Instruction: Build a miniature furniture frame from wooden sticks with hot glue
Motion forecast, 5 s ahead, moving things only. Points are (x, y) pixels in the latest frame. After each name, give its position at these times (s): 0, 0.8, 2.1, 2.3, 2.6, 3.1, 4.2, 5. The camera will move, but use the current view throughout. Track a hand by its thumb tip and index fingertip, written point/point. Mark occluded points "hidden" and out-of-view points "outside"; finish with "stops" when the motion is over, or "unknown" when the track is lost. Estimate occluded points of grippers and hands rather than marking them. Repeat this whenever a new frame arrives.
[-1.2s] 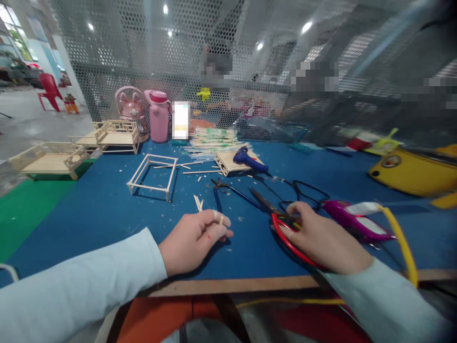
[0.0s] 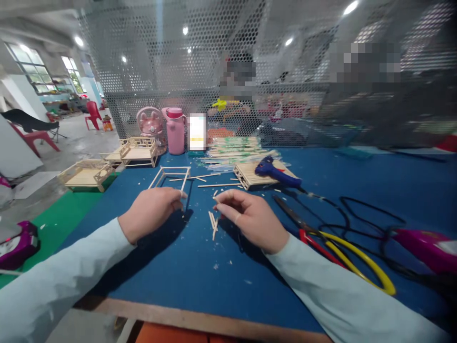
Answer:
rectangular wooden stick frame: (170, 183) (202, 203) (204, 206) stops
short wooden stick: (216, 205) (215, 213) (220, 223) (218, 224) (219, 224) (219, 224) (218, 224) (215, 223)
left hand: (179, 202)/(186, 199) (206, 225)/(201, 206) (204, 229)/(211, 223) (205, 229)/(211, 224) (205, 229)/(210, 222) (206, 229)/(211, 222) (207, 228)/(211, 226) (206, 227)/(211, 226)
right hand: (217, 204)/(215, 204) (225, 212)/(216, 218) (230, 228)/(218, 214) (222, 225)/(216, 231) (222, 228)/(215, 226) (222, 227)/(212, 220) (223, 226)/(214, 219) (219, 216)/(218, 232)

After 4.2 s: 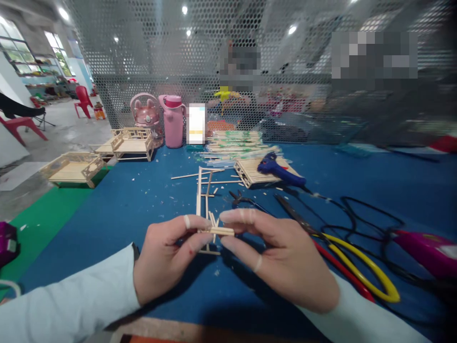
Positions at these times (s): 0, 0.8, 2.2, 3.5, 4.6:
rectangular wooden stick frame: (204, 210) (205, 210) (208, 211) (206, 186) (217, 193)
blue hot glue gun: (279, 170) (279, 170) (275, 165) (300, 153) (251, 197)
slatted wooden miniature bed base: (257, 172) (257, 172) (257, 172) (260, 162) (255, 158)
left hand: (209, 234)/(213, 231) (207, 233)/(213, 231) (187, 219)/(171, 244) (180, 187)/(182, 193) (184, 199)/(192, 203)
right hand: (227, 232)/(217, 225) (224, 222)/(222, 240) (267, 173)/(272, 168) (281, 161)/(289, 153) (253, 207)/(246, 233)

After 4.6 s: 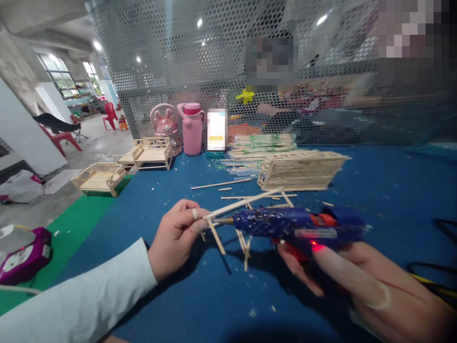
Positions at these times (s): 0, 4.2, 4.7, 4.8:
rectangular wooden stick frame: (246, 212) (264, 214) (269, 220) (265, 216)
left hand: (205, 217)/(215, 221) (210, 220)/(216, 225) (213, 223)/(219, 230) (208, 219)/(215, 224)

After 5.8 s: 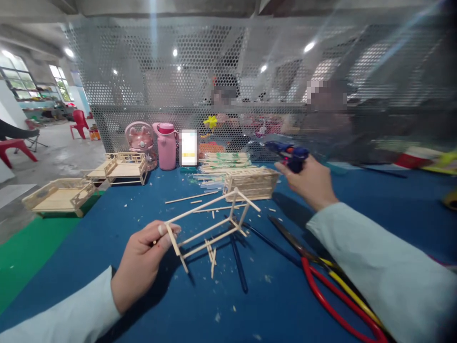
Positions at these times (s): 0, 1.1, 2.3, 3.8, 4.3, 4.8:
rectangular wooden stick frame: (208, 223) (211, 226) (210, 234) (202, 221) stops
blue hot glue gun: (291, 155) (327, 172) (281, 190) stops
short wooden stick: (154, 243) (154, 245) hidden hidden hidden (215, 323)
left hand: (173, 233)/(182, 235) (173, 235)/(182, 235) (185, 251)/(194, 238) (174, 248)/(173, 215) unknown
right hand: (279, 164)/(288, 158) (303, 175)/(317, 171) (227, 231)/(220, 227) (232, 257)/(227, 249) (175, 317)/(163, 330) (206, 321)/outside

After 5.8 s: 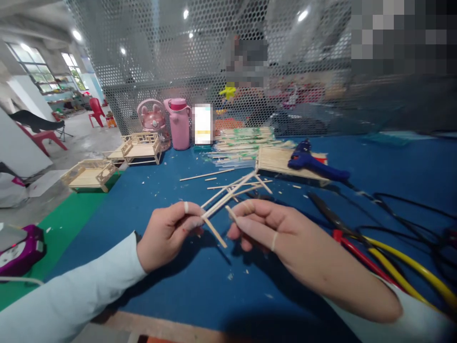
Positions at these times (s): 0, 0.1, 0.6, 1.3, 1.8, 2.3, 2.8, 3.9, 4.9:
rectangular wooden stick frame: (232, 195) (233, 202) (224, 198) (220, 193) (218, 192) (218, 192) (218, 193) (208, 197) (212, 200)
short wooden stick: (232, 213) (231, 217) (235, 208) (242, 223) (205, 221) (205, 220) (205, 222) (195, 224) (199, 232)
left hand: (201, 217)/(205, 222) (200, 220)/(205, 222) (190, 206)/(194, 205) (193, 208)/(200, 208) (195, 209)/(201, 209) (195, 209)/(201, 208) (193, 210)/(202, 210) (189, 215)/(196, 217) (196, 225)/(201, 223)
right hand: (231, 218)/(228, 226) (227, 222)/(225, 230) (231, 206)/(232, 209) (246, 221)/(243, 227) (204, 222)/(201, 226) (202, 222)/(200, 221) (202, 223)/(201, 225) (242, 237)/(226, 230) (205, 237)/(203, 240)

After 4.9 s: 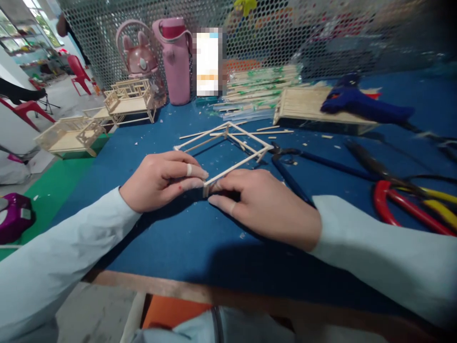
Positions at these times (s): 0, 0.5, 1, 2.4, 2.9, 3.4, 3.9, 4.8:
rectangular wooden stick frame: (223, 153) (224, 154) (223, 154) (223, 154) (223, 153) (227, 154) (221, 156) (191, 143)
left hand: (203, 182)/(209, 181) (200, 184)/(212, 185) (200, 185)/(210, 185) (200, 188)/(210, 179) (201, 189)/(209, 187) (186, 175)/(200, 163) (195, 176)/(201, 178) (204, 168)/(201, 167)
right hand: (214, 196)/(210, 200) (212, 191)/(206, 195) (212, 193)/(208, 199) (215, 192)/(204, 193) (209, 193)/(203, 197) (237, 186)/(237, 196) (253, 155)/(249, 146) (261, 184)/(253, 186)

